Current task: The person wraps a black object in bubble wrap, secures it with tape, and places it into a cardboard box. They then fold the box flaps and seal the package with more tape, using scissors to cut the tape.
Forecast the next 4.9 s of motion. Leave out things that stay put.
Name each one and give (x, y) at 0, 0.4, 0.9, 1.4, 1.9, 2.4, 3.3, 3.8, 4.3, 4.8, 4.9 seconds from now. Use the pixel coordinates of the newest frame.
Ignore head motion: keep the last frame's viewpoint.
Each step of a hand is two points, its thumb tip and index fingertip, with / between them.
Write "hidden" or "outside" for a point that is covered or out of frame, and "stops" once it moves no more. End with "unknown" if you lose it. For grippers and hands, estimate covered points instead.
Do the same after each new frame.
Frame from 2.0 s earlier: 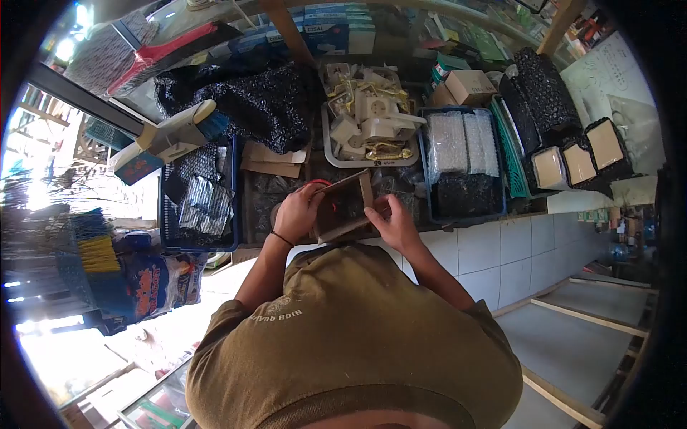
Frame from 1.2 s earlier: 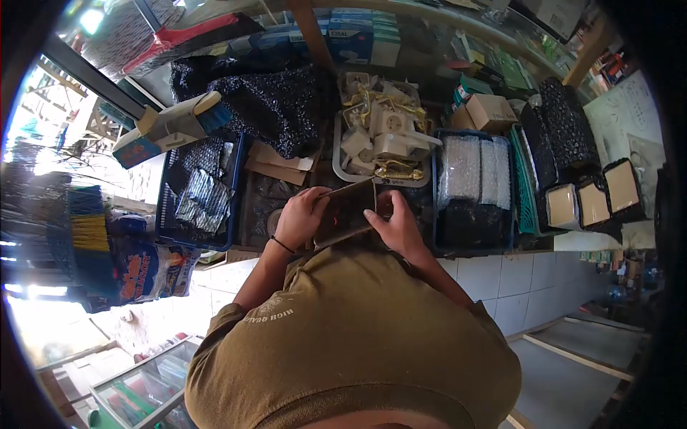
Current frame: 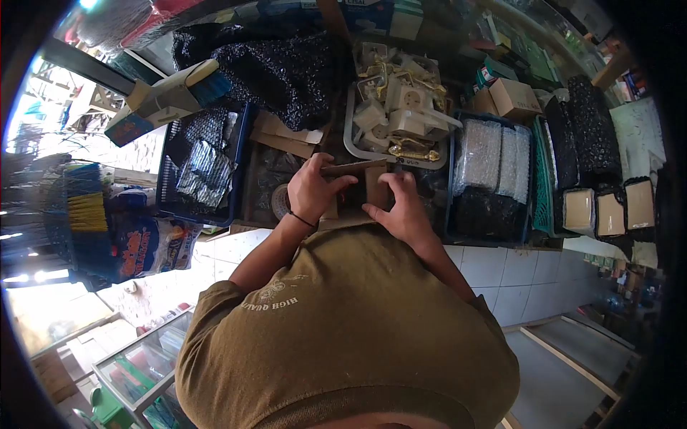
roll of clear packing tape: (282, 199) (282, 199) (282, 199) (282, 199) (282, 199) (282, 199) (282, 199) (296, 203) (284, 186) (301, 157) (330, 157)
left hand: (353, 179)/(328, 161) (348, 181)/(329, 167) (330, 185)/(330, 173) (330, 175)/(332, 167) (332, 180)/(332, 168) (329, 187)/(331, 175) (357, 197)/(355, 167) (291, 189)/(288, 204) (281, 200)/(286, 198) (306, 208)/(299, 196) (326, 207)/(321, 196)
right hand: (368, 208)/(382, 179) (372, 207)/(381, 183) (371, 204)/(379, 187) (370, 212)/(376, 190) (372, 207)/(378, 188) (372, 200)/(382, 184) (376, 191)/(393, 183) (379, 184)/(396, 179) (396, 173)/(404, 167) (340, 180)/(335, 164) (327, 185)/(320, 166)

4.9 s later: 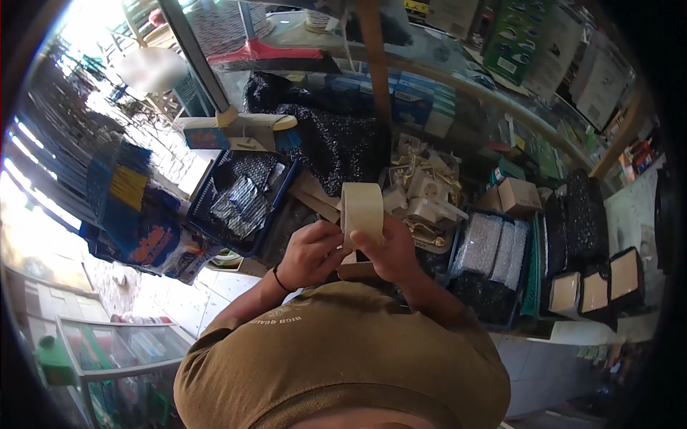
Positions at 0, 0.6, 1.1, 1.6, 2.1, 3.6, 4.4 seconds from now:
roll of clear packing tape: (362, 216) (368, 236) (340, 265) (316, 280) (273, 290) (249, 349) (365, 347)
left hand: (347, 255)/(346, 245) (351, 230)/(352, 217) (322, 255)/(318, 251) (302, 276)/(300, 263) (266, 282)/(265, 276) (262, 314)/(262, 310) (366, 321)/(366, 312)
right hand: (354, 235)/(352, 222) (350, 250)/(350, 234) (325, 279)/(326, 264) (305, 298)/(306, 285) (267, 306)/(274, 293) (272, 321)/(284, 313) (374, 310)/(377, 307)

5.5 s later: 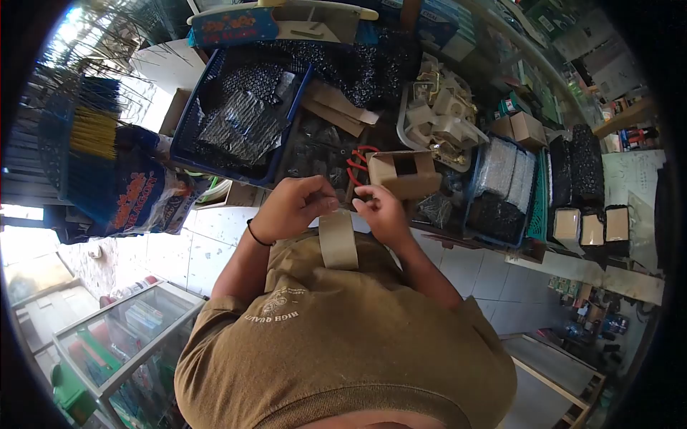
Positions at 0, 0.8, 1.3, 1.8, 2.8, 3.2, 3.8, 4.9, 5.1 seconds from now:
roll of clear packing tape: (338, 240) (314, 254) (320, 255) (326, 252) (347, 260) (357, 263) (365, 258) (361, 264) (360, 263)
orange-handled scissors: (359, 165) (356, 163) (345, 180) (374, 200) (402, 209) (417, 212) (454, 238) (417, 218) (428, 224)
left hand: (333, 206)/(330, 201) (301, 216)/(299, 215) (308, 217)/(308, 213) (319, 211)/(317, 207) (351, 224)/(347, 216) (362, 227)/(363, 222) (372, 223)/(371, 216) stops
right hand: (356, 203)/(358, 192) (352, 170)/(363, 154) (346, 182)/(361, 162) (351, 203)/(367, 211) (363, 216)/(387, 218) (380, 230)/(395, 210) (424, 249)/(439, 240) (384, 227)/(402, 222) (400, 236)/(412, 219)

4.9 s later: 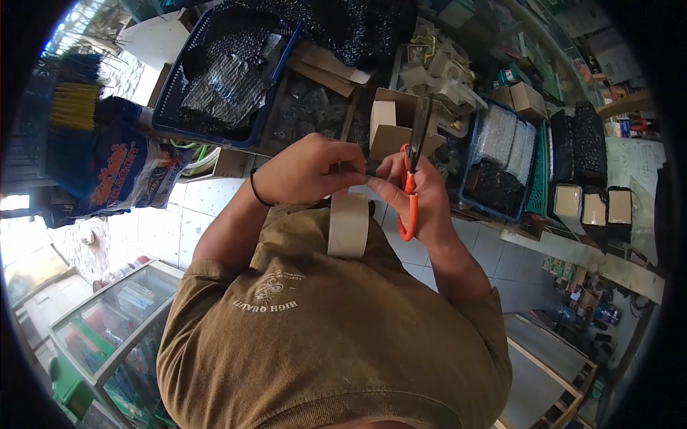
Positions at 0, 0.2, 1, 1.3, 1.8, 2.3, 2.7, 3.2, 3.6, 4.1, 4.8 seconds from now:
roll of clear packing tape: (348, 225) (346, 223) (352, 219) (352, 220) (353, 223) (354, 224) (355, 225) (355, 226) (354, 225) (355, 221) (324, 210)
orange-handled scissors: (411, 174) (423, 182) (432, 204) (430, 197) (427, 197) (425, 197) (427, 198) (427, 196) (425, 194) (427, 190) (365, 195)
left hand: (360, 181)/(358, 177) (356, 176)/(355, 172) (365, 170)/(367, 166) (363, 174)/(360, 168) (363, 179)/(361, 175) (365, 177)/(366, 174) (366, 180)/(365, 178) (367, 174)/(363, 175) (366, 168)/(360, 170) (361, 150)/(358, 159) (292, 145)/(309, 154)
right hand: (373, 183)/(394, 178) (392, 194)/(405, 176) (426, 223)/(439, 199) (419, 211)/(433, 191) (421, 205)/(430, 187) (413, 213)/(429, 188) (412, 217)/(434, 194) (422, 199)/(433, 191) (414, 204)/(435, 188) (411, 215)/(432, 174) (340, 184)/(356, 183)

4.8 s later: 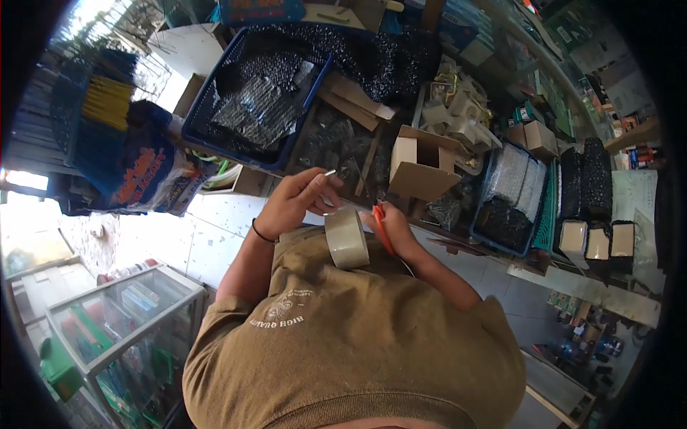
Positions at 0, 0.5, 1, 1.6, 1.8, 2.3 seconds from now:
roll of clear packing tape: (347, 238) (331, 245) (335, 252) (342, 206) (356, 172) (344, 164)
orange-handled scissors: (382, 226) (344, 174) (341, 171) (351, 161) stops
left hand: (323, 175)/(337, 185) (292, 186)/(313, 188) (297, 191)/(317, 192) (289, 172)/(305, 169) (262, 164)/(267, 157) (293, 189)/(253, 160)
right hand: (361, 214)/(375, 214) (339, 169)/(348, 162) (337, 168)/(345, 159) (337, 233)/(338, 222) (339, 195)/(350, 186) (333, 182)/(343, 172)

